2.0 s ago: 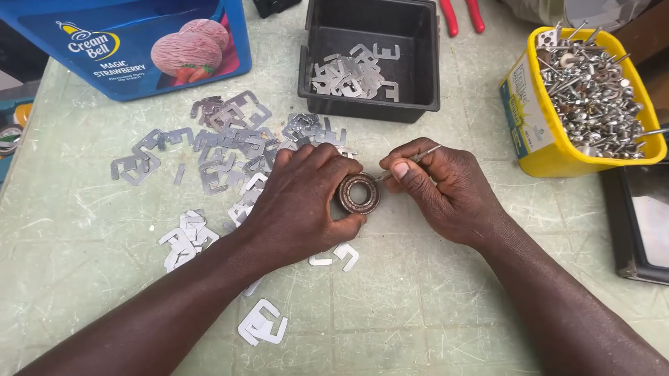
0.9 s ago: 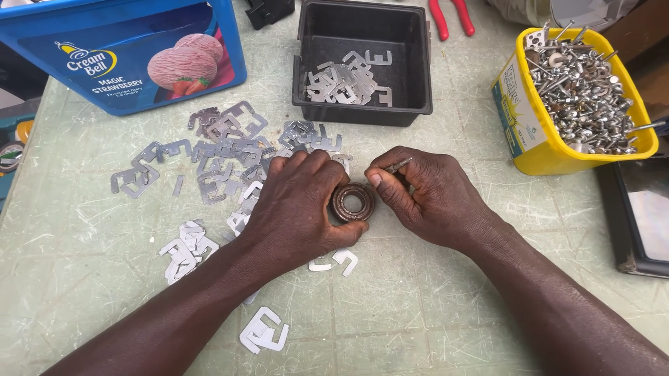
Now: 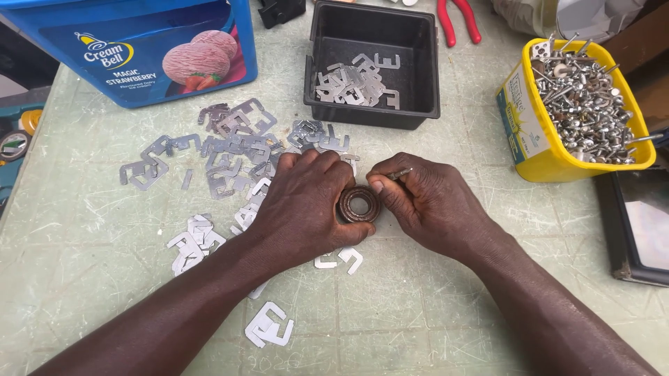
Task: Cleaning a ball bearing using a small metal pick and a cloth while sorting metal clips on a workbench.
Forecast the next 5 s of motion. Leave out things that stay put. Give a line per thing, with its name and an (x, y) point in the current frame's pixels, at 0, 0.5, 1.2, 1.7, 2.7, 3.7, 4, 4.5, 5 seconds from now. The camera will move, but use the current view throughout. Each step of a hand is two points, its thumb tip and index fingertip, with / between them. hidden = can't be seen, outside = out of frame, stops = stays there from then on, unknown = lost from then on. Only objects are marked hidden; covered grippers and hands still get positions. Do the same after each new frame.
rusty ball bearing: (359, 205) (355, 205) (352, 208) (352, 211) (354, 217) stops
small metal pick: (393, 175) (394, 172) (385, 174) (387, 175) (387, 177) (383, 186) (388, 179) (378, 184) (387, 179)
left hand: (369, 229)/(347, 199) (368, 230)/(343, 191) (357, 233)/(342, 200) (365, 236)/(338, 201) (368, 250)/(373, 147) (356, 251)/(383, 155) (359, 258)/(374, 154) (355, 253)/(380, 160) (365, 259)/(372, 152)
right hand: (375, 176)/(368, 177) (378, 171)/(366, 171) (370, 181)/(355, 178) (377, 185)/(368, 180) (369, 185)/(365, 182) (368, 198)/(356, 194) (376, 183)/(372, 185) (361, 195)/(353, 193) (376, 183)/(372, 185)

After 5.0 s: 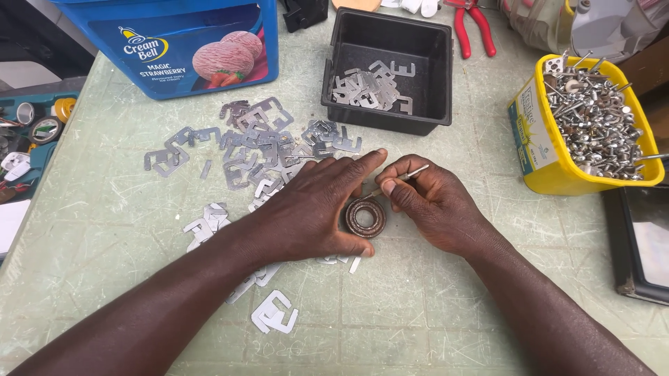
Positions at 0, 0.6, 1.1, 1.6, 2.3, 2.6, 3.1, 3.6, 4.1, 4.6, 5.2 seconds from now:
rusty ball bearing: (365, 217) (366, 218) (365, 218) (366, 216) (369, 214) (367, 211) (360, 189) (356, 181) (354, 181) (353, 181) (374, 202)
small metal pick: (397, 181) (396, 179) (402, 180) (396, 182) (406, 189) (420, 179) (415, 173) (406, 166) (405, 168) (404, 172) (455, 144)
left hand: (372, 255)/(384, 153) (357, 239)/(405, 166) (375, 248)/(386, 159) (364, 238)/(395, 153) (372, 236)/(391, 152) (375, 254)/(379, 178) (366, 217)/(361, 172) (367, 208)/(359, 168) (367, 211)/(358, 170) (367, 210)/(359, 172) (388, 232)/(377, 186)
right hand: (386, 183)/(382, 185) (382, 186)/(369, 181) (386, 190)/(389, 182) (382, 189)/(377, 189) (388, 196)/(381, 194) (414, 173)/(397, 179) (401, 177)/(387, 182) (391, 171)/(381, 171) (391, 173)/(382, 178) (388, 177)/(381, 182) (446, 139)/(433, 143)

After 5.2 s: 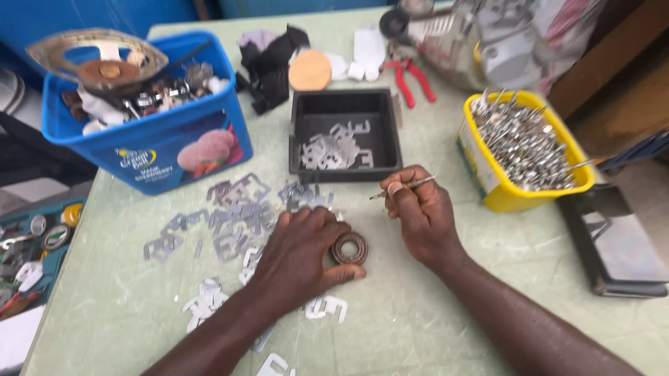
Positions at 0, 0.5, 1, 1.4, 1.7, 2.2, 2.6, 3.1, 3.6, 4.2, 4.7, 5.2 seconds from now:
small metal pick: (403, 187) (419, 181) (403, 186) (409, 179) (435, 164) (456, 160) (453, 163) (444, 171) (449, 175) (439, 176) (452, 173) (444, 173)
clear plastic bottle with white cap: (334, 67) (334, 67) (357, 60) (354, 42) (383, 54) (383, 191) (392, 196) (392, 198) (398, 194) (392, 194) (405, 188) (399, 194)
left hand: (364, 274)/(349, 234) (363, 228)/(352, 206) (351, 64)/(357, 60) (372, 48)/(359, 34) outside/(322, 5) (326, 183)/(326, 211) (333, 235)/(347, 209) (345, 240)/(364, 222) (353, 228)/(365, 216) (356, 236)/(363, 224) (347, 273)/(350, 220) (343, 270)/(342, 234)
right hand: (395, 184)/(386, 189) (411, 177)/(400, 179) (391, 185)/(385, 186) (400, 176)/(390, 177) (425, 163)/(402, 165) (417, 164)/(410, 154) (419, 153)/(415, 153) (408, 151)/(410, 169) (415, 153)/(414, 173) (412, 154)/(405, 169) (435, 152)/(425, 162) (424, 154)/(421, 162)

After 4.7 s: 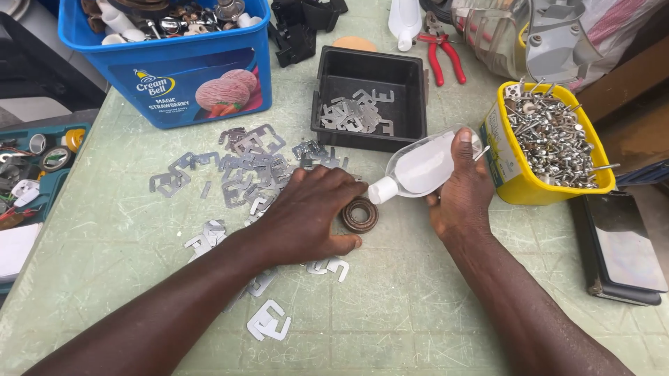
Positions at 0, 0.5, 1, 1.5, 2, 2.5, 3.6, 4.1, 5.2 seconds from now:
left hand: (356, 239)/(367, 188) (353, 235)/(356, 201) (353, 235)/(355, 202) (360, 239)/(361, 176) (349, 239)/(370, 167) (345, 238)/(370, 168) (350, 244)/(369, 169) (338, 239)/(370, 171) (333, 237)/(366, 169)
right hand: (467, 131)/(451, 142) (456, 131)/(447, 141) (456, 129)/(451, 134) (458, 129)/(453, 131) (460, 128)/(454, 131) (455, 130)/(447, 137) (456, 130)/(450, 135) (457, 131)/(452, 135) (452, 130)/(450, 128)

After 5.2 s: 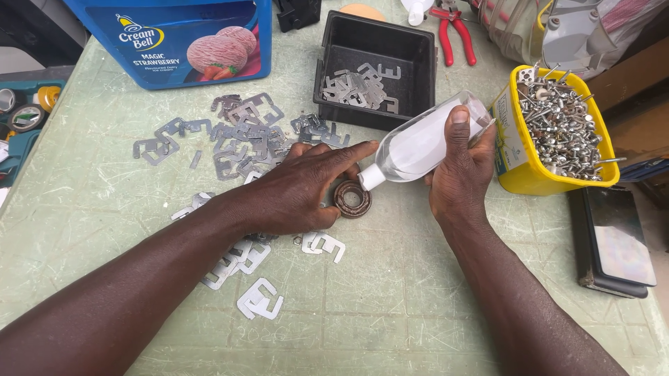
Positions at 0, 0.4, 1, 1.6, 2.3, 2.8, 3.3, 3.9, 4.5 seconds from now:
small metal pick: (485, 128) (484, 129) (482, 128) (484, 127) (489, 129) (492, 130) (476, 134) (418, 154) (405, 140)
clear plastic bottle with white cap: (424, 141) (424, 141) (422, 139) (427, 139) (421, 139) (433, 143) (421, 152) (260, 66) (296, 52)
left hand: (332, 216)/(372, 147) (346, 223)/(370, 142) (342, 218)/(369, 138) (335, 216)/(372, 139) (337, 217)/(371, 138) (335, 217)/(369, 139) (386, 198)/(403, 158) outside (311, 2)/outside
right hand: (467, 110)/(461, 109) (468, 109)/(463, 107) (463, 110)/(460, 104) (470, 111)/(465, 105) (461, 111)/(460, 102) (482, 106)/(465, 112) (472, 119)/(426, 129) (394, 144)/(376, 137) (408, 148)/(381, 154)

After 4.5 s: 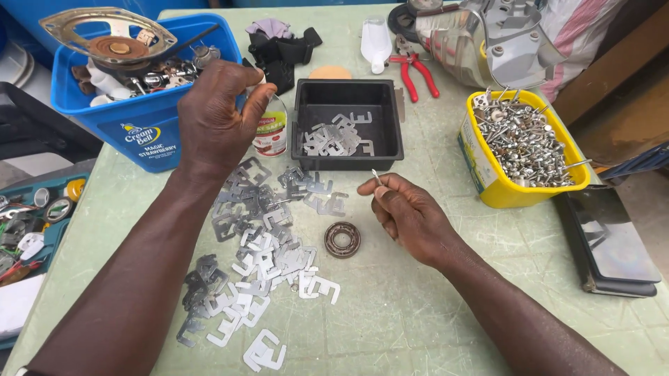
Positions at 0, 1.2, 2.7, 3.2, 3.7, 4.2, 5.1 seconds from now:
small metal pick: (377, 181) (369, 221) (364, 216) (355, 218) (355, 215) (350, 222) (347, 223)
left hand: (271, 86)/(258, 81) (326, 258)/(351, 193) (333, 262)/(345, 190) (334, 258)/(344, 188) stops
right hand: (380, 187)/(359, 195) (362, 221)/(350, 228) (365, 226)/(352, 223) (353, 225)/(342, 221) (349, 222)/(340, 216) (344, 229)/(334, 230) (343, 231)/(333, 229)

